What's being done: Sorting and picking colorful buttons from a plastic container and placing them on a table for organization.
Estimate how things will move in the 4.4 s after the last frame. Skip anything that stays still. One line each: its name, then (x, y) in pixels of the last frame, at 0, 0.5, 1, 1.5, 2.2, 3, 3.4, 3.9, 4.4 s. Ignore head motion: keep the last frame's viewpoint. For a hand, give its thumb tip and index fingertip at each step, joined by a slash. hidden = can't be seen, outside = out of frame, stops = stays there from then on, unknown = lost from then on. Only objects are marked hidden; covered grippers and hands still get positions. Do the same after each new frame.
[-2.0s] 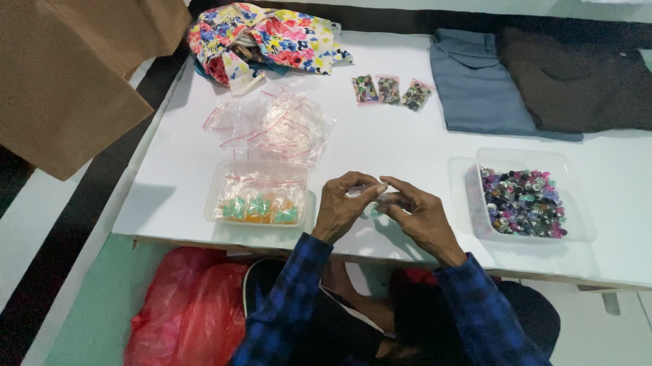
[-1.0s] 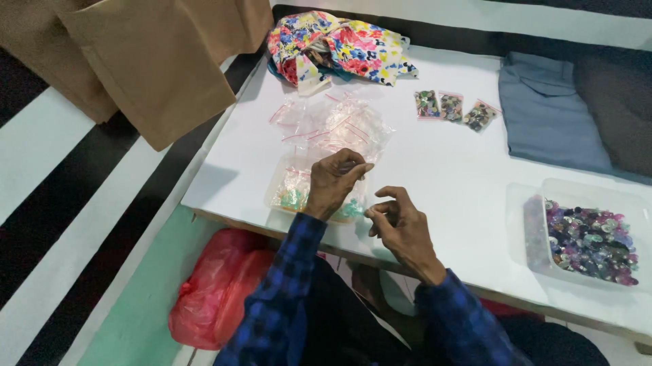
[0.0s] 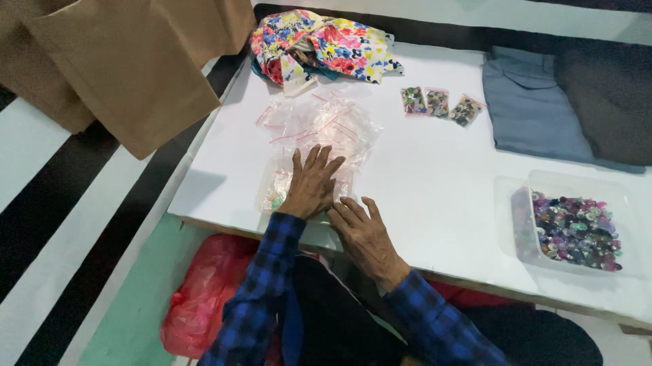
small zip bag of teal buttons: (341, 191) (339, 187) (305, 204) stops
left hand: (333, 183)/(344, 160) (334, 187)/(344, 161) (398, 177)/(403, 165) (553, 220)/(560, 219) (544, 215)/(569, 202) (558, 211)/(567, 204) (567, 216)/(572, 198) (563, 214)/(571, 209) (563, 217)/(572, 209)
right hand: (335, 224)/(328, 214) (334, 220)/(329, 207) (447, 222)/(455, 205) (611, 210)/(593, 209) (585, 209)/(574, 206) (602, 208)/(589, 200) (590, 207)/(583, 194) (589, 214)/(575, 207) (586, 252)/(584, 245)

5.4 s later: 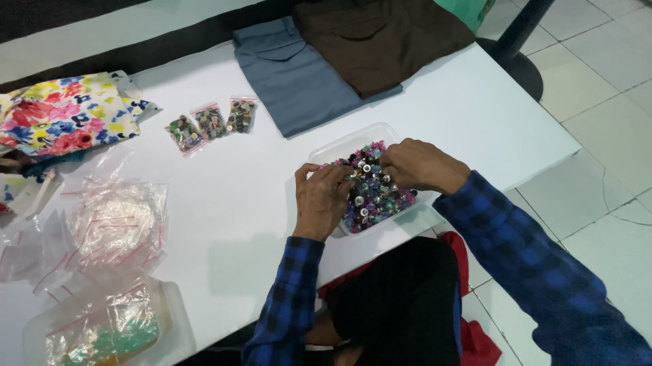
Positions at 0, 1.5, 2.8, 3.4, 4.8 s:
left hand: (352, 181)/(354, 172) (351, 180)/(347, 174) (352, 183)/(350, 174) (350, 182)/(350, 172) (251, 240)/(244, 235)
right hand: (386, 172)/(387, 174) (388, 164)/(385, 160) (378, 174)/(373, 168) (364, 178)/(351, 170) (255, 240)/(248, 237)

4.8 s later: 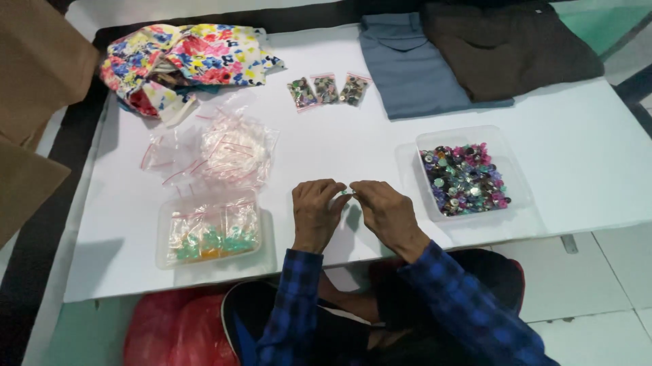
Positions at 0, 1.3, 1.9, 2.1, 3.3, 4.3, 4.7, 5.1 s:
left hand: (347, 195)/(343, 188) (361, 198)/(359, 185) (449, 171)/(454, 157) (462, 170)/(466, 155) (446, 168)/(452, 165) (450, 170)/(453, 167) (448, 168)/(454, 160) (447, 168)/(450, 161)
right hand: (356, 194)/(351, 189) (402, 209)/(399, 199) (461, 163)/(458, 150) (464, 160)/(460, 158) (471, 152)/(467, 150) (472, 150)/(465, 148) (479, 161)/(472, 153) (456, 174)/(453, 168)

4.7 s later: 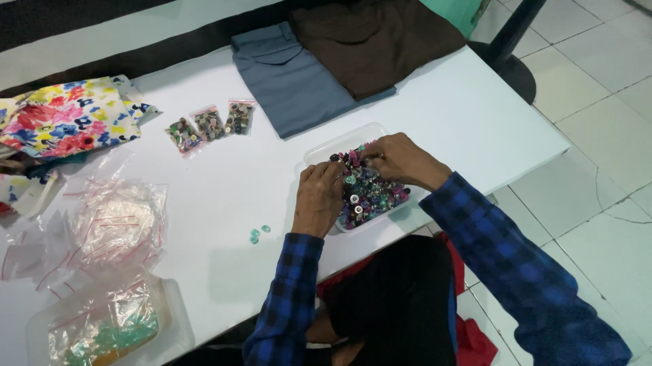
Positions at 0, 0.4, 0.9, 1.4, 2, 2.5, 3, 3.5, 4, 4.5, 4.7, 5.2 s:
small bunch of teal buttons: (259, 234) (259, 234) (259, 234) (255, 238) (249, 243) (245, 244) (250, 238) stops
small bunch of teal buttons: hidden hidden hidden (275, 235) (260, 239) (260, 239) (261, 235) (267, 233) stops
left hand: (343, 177)/(346, 168) (343, 176)/(343, 169) (346, 176)/(347, 171) (268, 242)/(263, 239) (255, 255)/(244, 245) (252, 254)/(239, 239) (250, 249)/(246, 235) (248, 248)/(244, 238) (250, 251)/(241, 236) (309, 219)/(309, 212) (345, 190)/(351, 180) (338, 182)/(349, 170)
right hand: (369, 162)/(362, 155) (356, 179)/(352, 173) (356, 176)/(345, 167) (276, 240)/(272, 230) (265, 249)/(262, 234) (263, 249)/(263, 221) (259, 241)/(257, 230) (262, 244)/(260, 222) (264, 244)/(265, 218) (354, 187)/(351, 186) (388, 169)/(378, 164) (372, 166)/(365, 165)

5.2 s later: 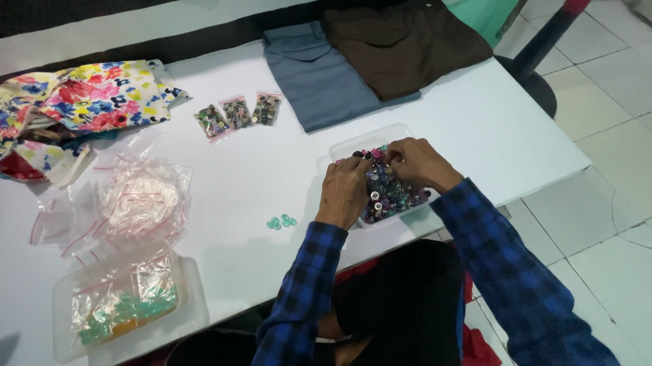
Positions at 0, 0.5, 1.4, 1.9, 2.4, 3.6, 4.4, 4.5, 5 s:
left hand: (360, 179)/(371, 169) (364, 177)/(370, 171) (373, 168)/(376, 160) (373, 171)/(374, 161) (346, 186)/(344, 180) (274, 240)/(268, 223) (197, 244)/(174, 224) (216, 242)/(176, 222) (177, 253)/(153, 234)
right hand: (394, 166)/(387, 165) (383, 155)/(390, 149) (389, 171)/(390, 163) (394, 164)/(384, 150) (354, 181)/(353, 168) (279, 235)/(274, 221) (162, 219)/(156, 205) (145, 212)/(143, 192) (153, 201)/(149, 193)

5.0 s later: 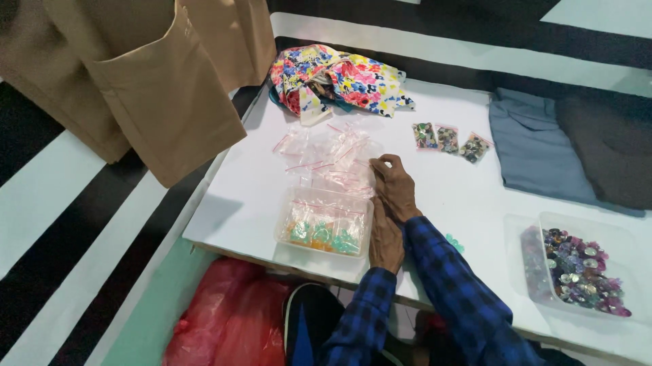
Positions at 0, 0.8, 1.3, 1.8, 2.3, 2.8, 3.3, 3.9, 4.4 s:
empty clear zip bag with red seal: (365, 165) (456, 205) (483, 217) (489, 215) (494, 221) (478, 240) (466, 247) (434, 240) (445, 241)
left hand: (385, 217)/(378, 194) (444, 220)/(423, 198) (495, 229)/(487, 223) (477, 221)/(482, 218) (478, 237)/(494, 230) (462, 247)/(467, 244) (458, 252)/(459, 248) (427, 233)/(430, 226) (438, 235)/(441, 227)
right hand: (373, 170)/(372, 163) (472, 221)/(468, 212) (497, 231)/(489, 231) (501, 237)/(497, 229) (499, 238)/(489, 235) (494, 254)/(484, 249) (483, 259)/(476, 256) (464, 254)/(465, 242) (479, 242)/(480, 226)

